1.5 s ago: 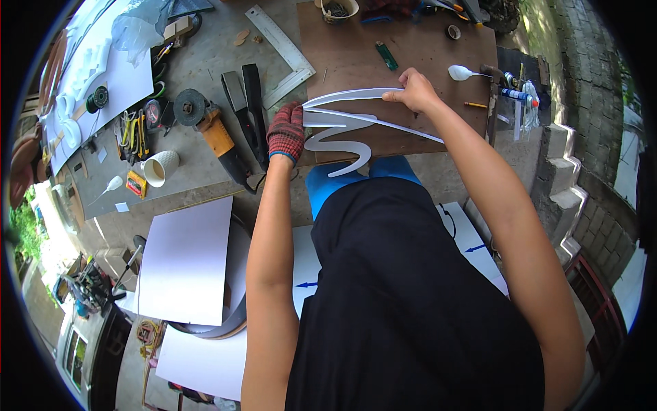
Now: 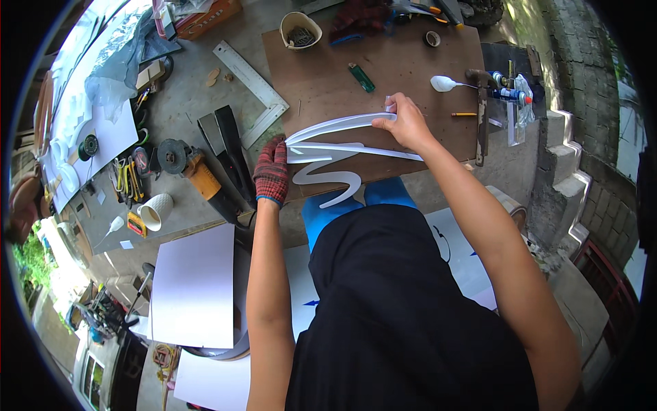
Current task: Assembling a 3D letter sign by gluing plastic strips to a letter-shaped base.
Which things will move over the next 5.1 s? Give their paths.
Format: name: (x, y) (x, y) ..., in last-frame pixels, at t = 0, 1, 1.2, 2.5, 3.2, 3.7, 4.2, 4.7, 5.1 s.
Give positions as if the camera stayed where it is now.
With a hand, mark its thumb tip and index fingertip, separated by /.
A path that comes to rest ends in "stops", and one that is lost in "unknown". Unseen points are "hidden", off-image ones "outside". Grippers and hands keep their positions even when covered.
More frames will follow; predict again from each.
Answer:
white zigzag letter base: (326, 154) (329, 154) (329, 154) (329, 152) (343, 147) (344, 147) (328, 153) stops
long white plastic strip: (318, 126) (323, 124) (323, 124) (319, 122) (344, 115) (342, 115) (320, 123) (314, 126) (314, 124)
left hand: (282, 145)/(280, 140) (287, 146)/(292, 134) (287, 146)/(293, 134) (291, 143)/(294, 131) (323, 125)/(323, 117) (323, 124)/(322, 118) (292, 134)/(288, 130) (278, 144)/(272, 135) (290, 141)/(280, 132)

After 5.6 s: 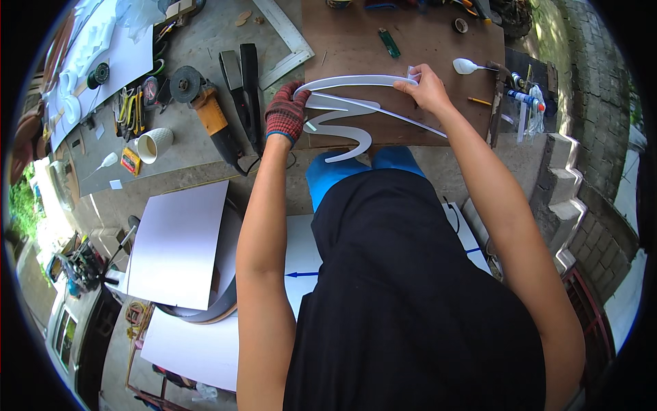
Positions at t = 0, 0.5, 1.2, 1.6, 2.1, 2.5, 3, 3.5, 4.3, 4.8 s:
left hand: (308, 89)/(301, 83) (308, 87)/(301, 82) (313, 87)/(307, 81) (314, 91)/(311, 78) (300, 100)/(293, 87) (404, 177)/(415, 165) (449, 287)/(460, 281) (305, 145)/(298, 132) (269, 149)/(247, 141) (266, 145)/(241, 140)
right hand: (393, 85)/(414, 74) (395, 85)/(415, 73) (378, 83)/(391, 72) (378, 83)/(392, 71) (376, 85)/(390, 73) (378, 86)/(393, 73) (380, 85)/(395, 71) (380, 88)/(395, 73) (376, 88)/(389, 74) (377, 84)/(389, 71)

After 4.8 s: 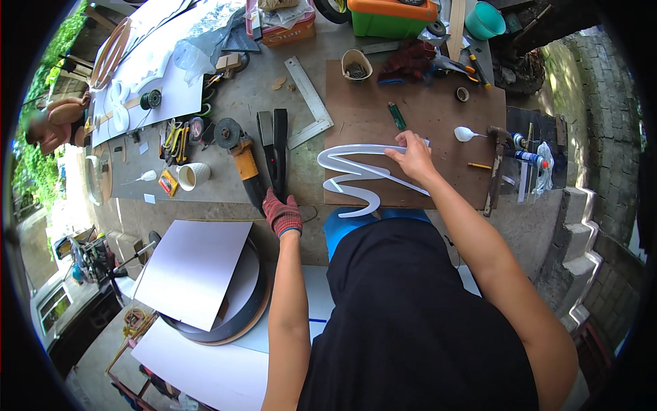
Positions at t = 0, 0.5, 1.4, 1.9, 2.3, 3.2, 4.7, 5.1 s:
black hair straightener: (275, 151) (275, 151) (265, 178) (398, 197) (429, 229) (359, 164) stops
left hand: (289, 197)/(268, 189) (286, 194)/(266, 187) (271, 221)/(262, 209) (402, 267)/(402, 242) (458, 284)/(469, 258) (339, 154)/(327, 145) (344, 153)/(336, 150) (344, 153)/(337, 149)
right hand: (387, 152)/(399, 140) (388, 153)/(399, 140) (392, 153)/(392, 138) (409, 232)/(385, 210) (434, 239)/(436, 208) (372, 185)/(371, 154) (366, 176)/(362, 150) (366, 176)/(362, 151)

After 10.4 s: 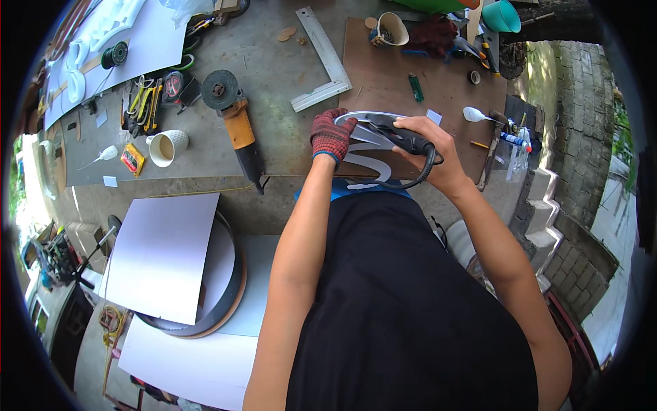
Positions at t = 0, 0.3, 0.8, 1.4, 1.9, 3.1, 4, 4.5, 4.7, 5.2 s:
white zigzag letter base: (362, 145) (362, 145) (361, 145) (366, 161) (370, 141) (364, 145) stops
black hair straightener: (400, 137) (401, 137) (405, 137) (301, 114) (265, 102) (273, 105) stops
right hand: (400, 149)/(400, 122) (400, 150)/(400, 123) (404, 152)/(405, 124) (315, 116)/(286, 112) (283, 133)/(267, 132) (375, 129)/(380, 113) (373, 127)/(373, 116) stops

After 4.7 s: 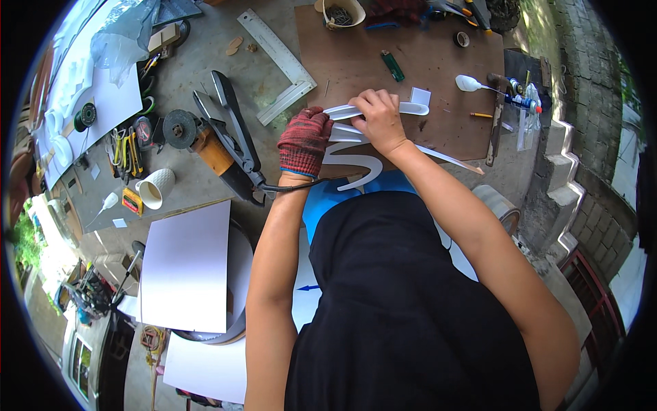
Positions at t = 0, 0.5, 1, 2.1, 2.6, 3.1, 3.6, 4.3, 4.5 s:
right hand: (357, 118)/(353, 105) (355, 117)/(352, 104) (353, 115)/(351, 105) (361, 112)/(359, 98) (371, 113)/(366, 107) (372, 113)/(357, 108) (435, 106)/(429, 87) (421, 96)/(427, 80) (420, 93)/(426, 82)

